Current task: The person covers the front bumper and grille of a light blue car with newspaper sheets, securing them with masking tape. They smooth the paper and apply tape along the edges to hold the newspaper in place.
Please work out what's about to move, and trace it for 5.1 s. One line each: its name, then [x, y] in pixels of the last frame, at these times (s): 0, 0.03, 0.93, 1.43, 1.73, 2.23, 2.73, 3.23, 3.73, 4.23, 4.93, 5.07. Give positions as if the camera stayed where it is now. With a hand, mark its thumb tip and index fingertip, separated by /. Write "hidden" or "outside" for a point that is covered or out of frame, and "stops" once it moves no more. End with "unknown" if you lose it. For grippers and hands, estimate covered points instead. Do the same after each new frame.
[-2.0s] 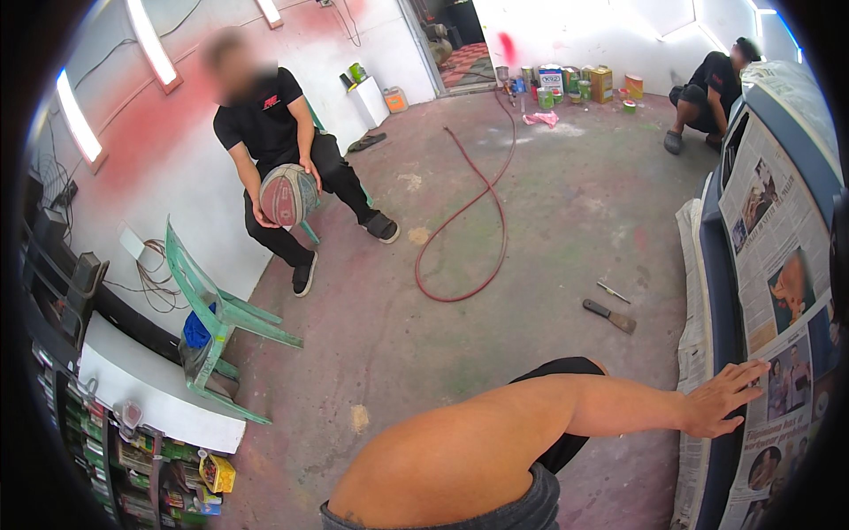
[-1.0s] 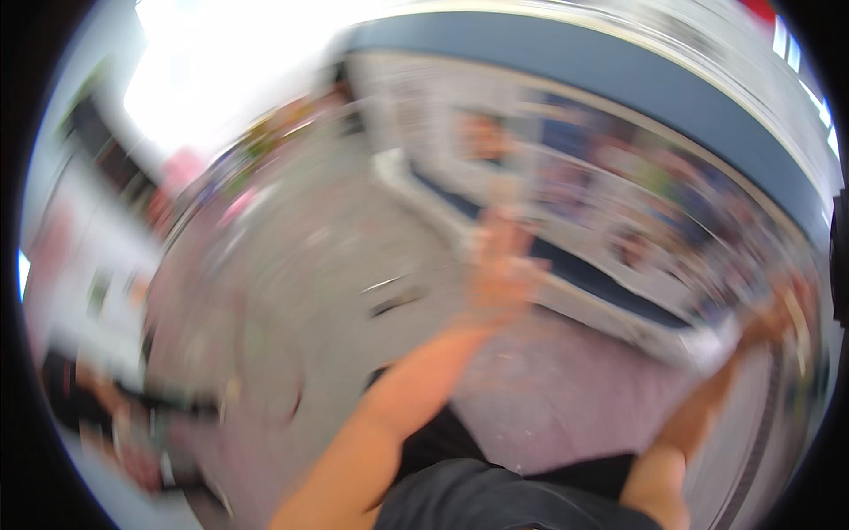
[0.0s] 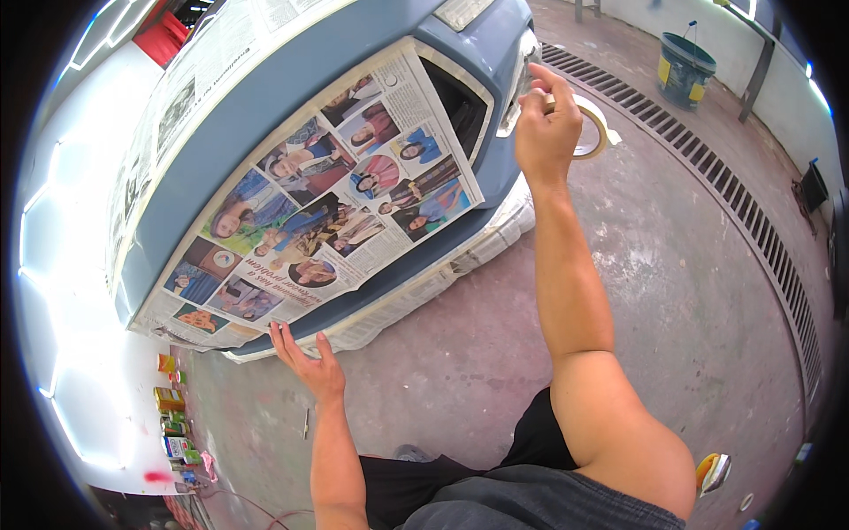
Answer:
roll of masking tape: [581, 129] [582, 128] [598, 127] [603, 128] [601, 129] [602, 129] [602, 129] [600, 129] stops
left hand: [319, 336]/[283, 322] [320, 337]/[285, 322] [400, 103]/[394, 45] [407, 94]/[397, 42] [399, 100]/[386, 48] [405, 97]/[398, 47] [395, 94]/[400, 45] [384, 93]/[393, 46] [382, 92]/[406, 43] [382, 95]/[400, 45] stops
right hand: [532, 90]/[528, 67] [537, 90]/[534, 66] [558, 85]/[566, 63] [569, 89]/[577, 68] stops

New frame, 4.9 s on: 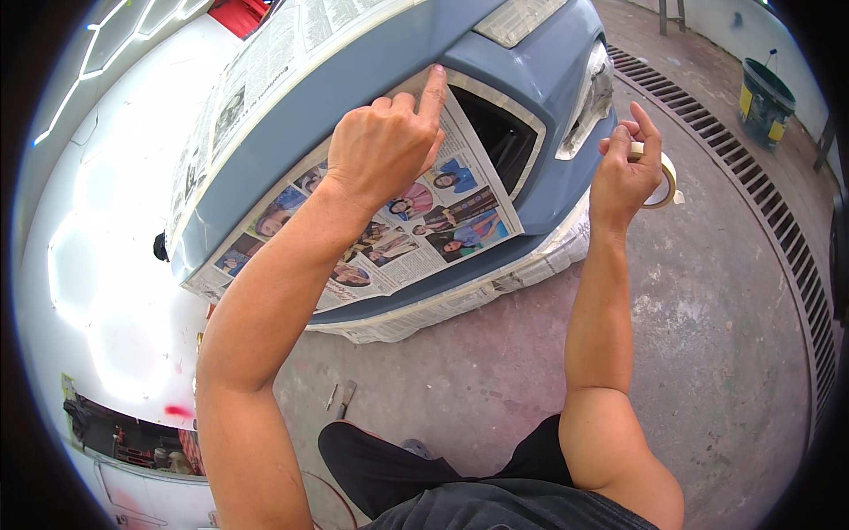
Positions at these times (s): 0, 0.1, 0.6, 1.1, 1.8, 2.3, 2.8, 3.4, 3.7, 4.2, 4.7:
roll of masking tape: [650, 178] [648, 178] [660, 179] [656, 178] [662, 175] hidden hidden [373, 389] [381, 391] [384, 384] [460, 343]
slim silver utility knife: [332, 396] [332, 396] [332, 396] [332, 396] [332, 396] [332, 396] [332, 396] [339, 401] [316, 386] [384, 355] [471, 297]
left hand: [420, 123]/[434, 72] [421, 124]/[433, 73] [412, 128]/[428, 72] [413, 126]/[434, 69] [424, 124]/[441, 66] [512, 352]/[521, 321] [327, 429]/[324, 424] [343, 413]/[343, 412] [323, 403]/[330, 398] [374, 392]/[385, 381] [466, 350]/[470, 320]

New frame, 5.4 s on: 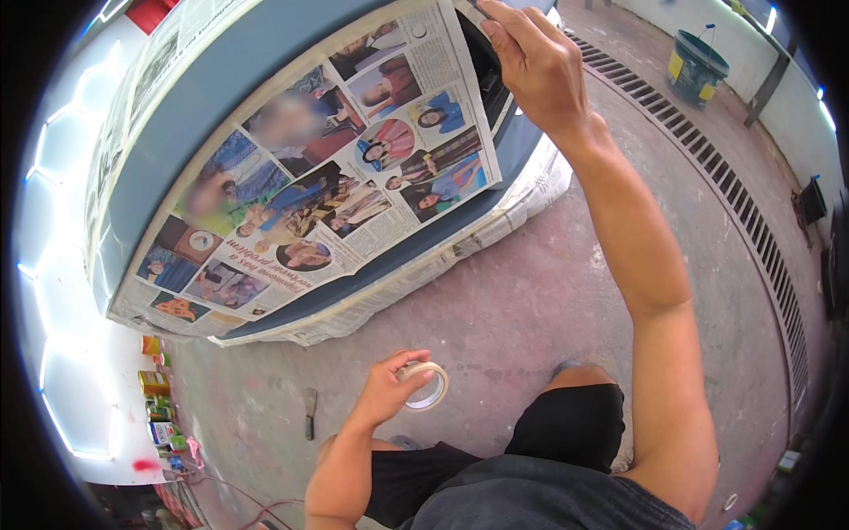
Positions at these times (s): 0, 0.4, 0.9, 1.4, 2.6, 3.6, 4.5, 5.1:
slim silver utility knife: [475, 8] [472, 3] [473, 0] [474, 1] [470, 0] outside [529, 80] [433, 311]
left hand: [432, 375]/[430, 357] [438, 385]/[435, 365] [441, 388]/[437, 366] stops
right hand: [495, 31]/[486, 11] [495, 14]/outside [499, 10]/outside [497, 19]/[484, 1] [505, 15]/outside [501, 9]/outside [537, 106]/[526, 82] [460, 303]/[453, 307]

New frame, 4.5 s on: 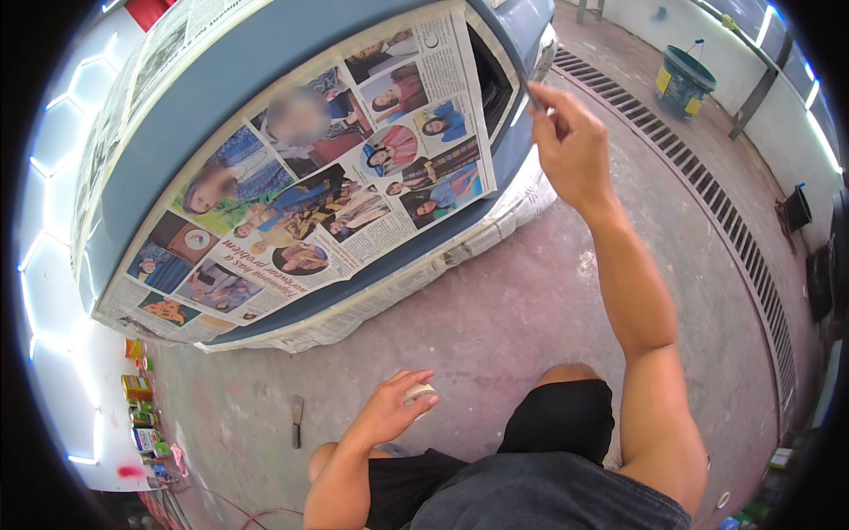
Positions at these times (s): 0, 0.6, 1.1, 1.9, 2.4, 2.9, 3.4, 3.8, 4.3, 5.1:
roll of masking tape: [419, 396] hidden hidden hidden [269, 425] [325, 384] [442, 328] [537, 258] [597, 134] [547, 153]
slim silver utility knife: [531, 93] [424, 318] [427, 360] [431, 413] stops
left hand: [437, 400]/[431, 375] [442, 446]/[438, 411] [359, 472]/[341, 432] [317, 481]/[302, 451] [264, 419]/[246, 392] [319, 386]/[291, 355] [415, 328]/[389, 296] [448, 265]/[411, 227] [432, 209]/[444, 157] [389, 238]/[391, 239]
right hand: [535, 117]/[525, 95] [449, 310]/[442, 314] [413, 390]/[405, 383] [273, 370]/[264, 366] [289, 356]/[283, 348] [364, 377]/[317, 344] [473, 317]/[429, 291] [548, 248]/[485, 208] [604, 105]/[602, 83] [486, 160]/[488, 136]

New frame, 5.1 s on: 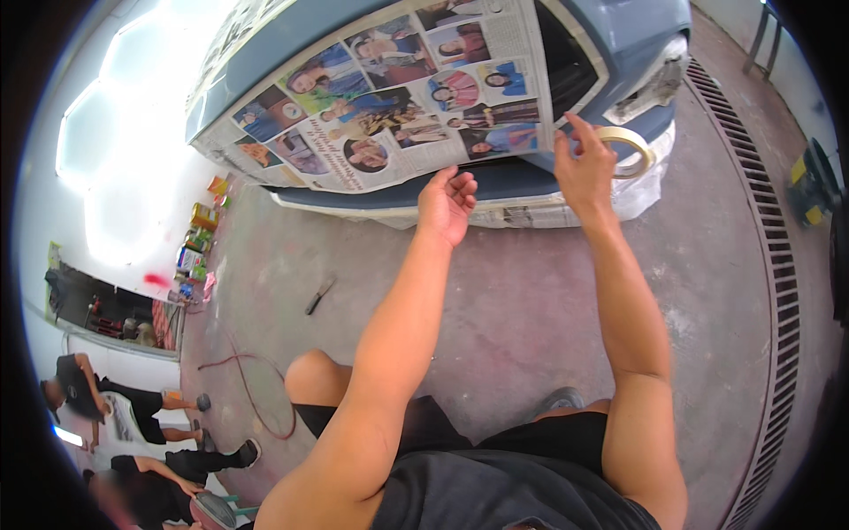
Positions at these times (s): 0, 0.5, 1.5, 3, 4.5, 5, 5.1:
roll of masking tape: [618, 152] [600, 144] [611, 140] [466, 211] [461, 229] [412, 282] [402, 280]
left hand: [448, 169]/[452, 171] [442, 161]/[450, 162] [426, 165]/[430, 170] [417, 181]/[425, 172] [411, 231]/[400, 230] [347, 275]/[334, 275] [346, 269]/[338, 269]
right hand: [554, 133]/[565, 113] [542, 124]/[546, 125] [548, 121]/[556, 119] [476, 245]/[473, 164] [472, 239]/[436, 200] [411, 282]/[403, 285] [391, 283]/[392, 285]

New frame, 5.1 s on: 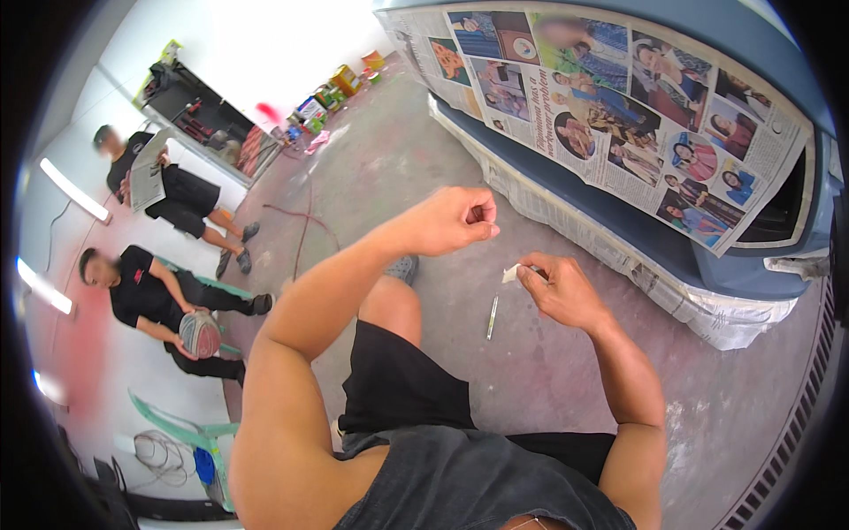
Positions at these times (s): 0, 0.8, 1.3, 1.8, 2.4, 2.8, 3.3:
roll of masking tape: [533, 276] [454, 146] [435, 107] [438, 131] [434, 124] [439, 113] [440, 104]
left hand: [495, 235]/[484, 227] [455, 129]/[459, 131] [446, 79]/[452, 83] [448, 91]/[452, 93] [437, 96]/[439, 100] [454, 75]/[459, 76] [452, 23]/[459, 22]
right hand: [524, 273]/[520, 272] [456, 135]/[458, 148] [438, 96]/[443, 107] [451, 115]/[455, 123] [439, 119]/[440, 125] [448, 101]/[468, 99] [440, 82]/[459, 80]

